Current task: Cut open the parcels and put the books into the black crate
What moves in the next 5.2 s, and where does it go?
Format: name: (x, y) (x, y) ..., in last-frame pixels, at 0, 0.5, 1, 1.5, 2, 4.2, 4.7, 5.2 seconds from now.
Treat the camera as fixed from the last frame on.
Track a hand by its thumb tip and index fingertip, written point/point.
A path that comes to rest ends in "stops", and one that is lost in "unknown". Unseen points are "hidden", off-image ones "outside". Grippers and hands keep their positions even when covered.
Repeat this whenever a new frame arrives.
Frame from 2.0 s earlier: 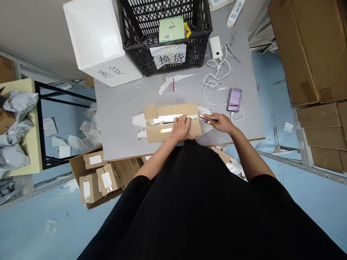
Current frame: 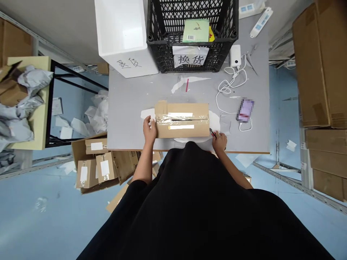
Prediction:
brown cardboard parcel with white labels: (182, 121) (183, 120) (183, 121) (183, 121) (186, 126) (188, 128) (187, 125) (187, 123)
red and black utility knife: (213, 134) (215, 146) stops
left hand: (153, 119)/(152, 116) (158, 122)/(164, 122) (159, 125)/(163, 124) (159, 126)/(163, 125) (160, 132)/(164, 127) (164, 114)/(166, 114) unknown
right hand: (214, 137)/(215, 130) (203, 125)/(198, 123) (203, 128)/(200, 128) (204, 130)/(201, 129) (208, 130)/(208, 131) (207, 111)/(208, 117) unknown

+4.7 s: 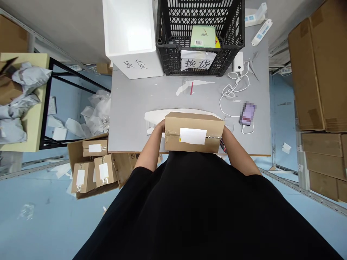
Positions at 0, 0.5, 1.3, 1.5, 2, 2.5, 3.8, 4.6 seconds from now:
red and black utility knife: (223, 145) (226, 144) (230, 142) (220, 133) (172, 128) (167, 124) (194, 127) (229, 127)

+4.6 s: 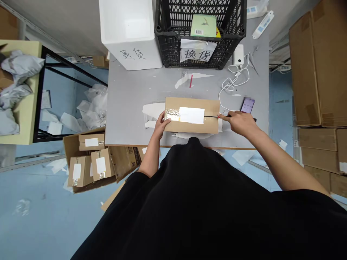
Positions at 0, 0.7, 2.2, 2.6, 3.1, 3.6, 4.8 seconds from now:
red and black utility knife: (229, 116) (237, 117) (246, 122) (246, 124) (246, 128) (245, 129) (239, 137)
right hand: (232, 123)/(218, 116) (238, 124)/(225, 117) (229, 122)/(225, 113) (230, 126)/(226, 116) (232, 129)/(226, 120) (232, 130)/(226, 122) (232, 137)/(227, 128)

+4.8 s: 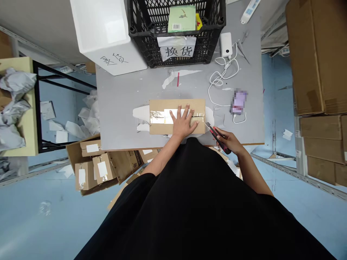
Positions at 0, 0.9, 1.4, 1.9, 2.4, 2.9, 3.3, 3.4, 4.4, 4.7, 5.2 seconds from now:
red and black utility knife: (219, 139) (207, 132) hidden hidden hidden (203, 135) (203, 135) (203, 135) (203, 135) (209, 127) (214, 123)
left hand: (198, 123)/(194, 110) (153, 94)/(158, 98) (149, 104)/(156, 104) unknown
right hand: (217, 136)/(215, 127) (204, 138)/(206, 129) (208, 133)/(208, 126) (203, 119)/(196, 118) (196, 102)/(188, 106) unknown

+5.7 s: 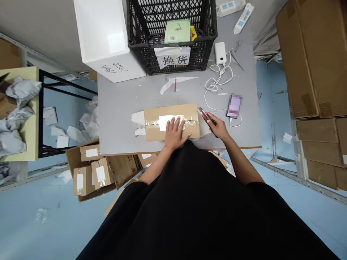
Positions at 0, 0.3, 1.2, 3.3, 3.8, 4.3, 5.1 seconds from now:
red and black utility knife: (208, 122) (209, 123) (213, 130) (202, 135) (207, 141) (207, 141) hidden
left hand: (191, 136)/(185, 120) (191, 136)/(185, 120) (192, 136)/(186, 119) (188, 134)/(180, 124) (196, 131)/(190, 123) (196, 138)/(194, 133) (185, 147)/(194, 143)
right hand: (207, 121)/(207, 113) (207, 124)/(207, 116) (210, 129)/(208, 122) (203, 124)/(201, 118) (193, 114)/(192, 109) (193, 114)/(193, 108) (195, 116)/(193, 112)

